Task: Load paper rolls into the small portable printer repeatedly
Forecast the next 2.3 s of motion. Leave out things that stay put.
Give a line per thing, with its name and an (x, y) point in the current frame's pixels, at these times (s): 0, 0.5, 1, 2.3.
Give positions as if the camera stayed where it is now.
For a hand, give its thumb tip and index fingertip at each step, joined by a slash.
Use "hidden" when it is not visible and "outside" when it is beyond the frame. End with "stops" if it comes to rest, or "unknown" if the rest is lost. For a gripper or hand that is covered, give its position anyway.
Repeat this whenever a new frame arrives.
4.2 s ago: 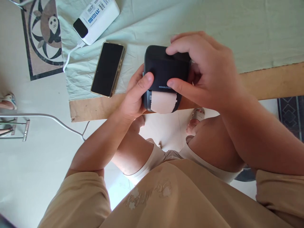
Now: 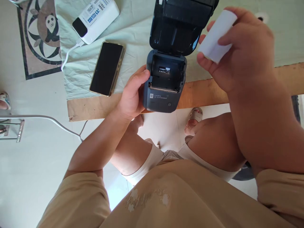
white paper roll with wide black core: (218, 36) (199, 56) (172, 86) (167, 84)
left hand: (148, 55)/(163, 71) (148, 63)/(155, 73) (144, 66)/(152, 73) (166, 86)/(161, 72)

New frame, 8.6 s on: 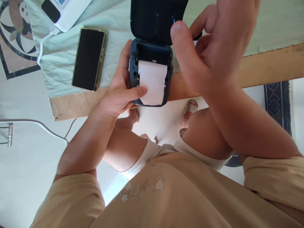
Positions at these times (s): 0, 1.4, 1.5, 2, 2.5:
small black portable printer: (151, 72) (145, 70) (144, 68) (145, 71) (148, 69)
white paper roll with narrow core: (152, 76) (146, 95) (146, 95) (145, 96) (147, 93)
left hand: (149, 87)/(140, 41) (121, 51)/(144, 51) (109, 46)/(147, 47) (130, 58)/(138, 59) (122, 40)/(149, 53)
right hand: (177, 24)/(164, 13) (149, 81)/(147, 40) (148, 81)/(148, 34) (149, 89)/(140, 42) (155, 79)/(148, 49)

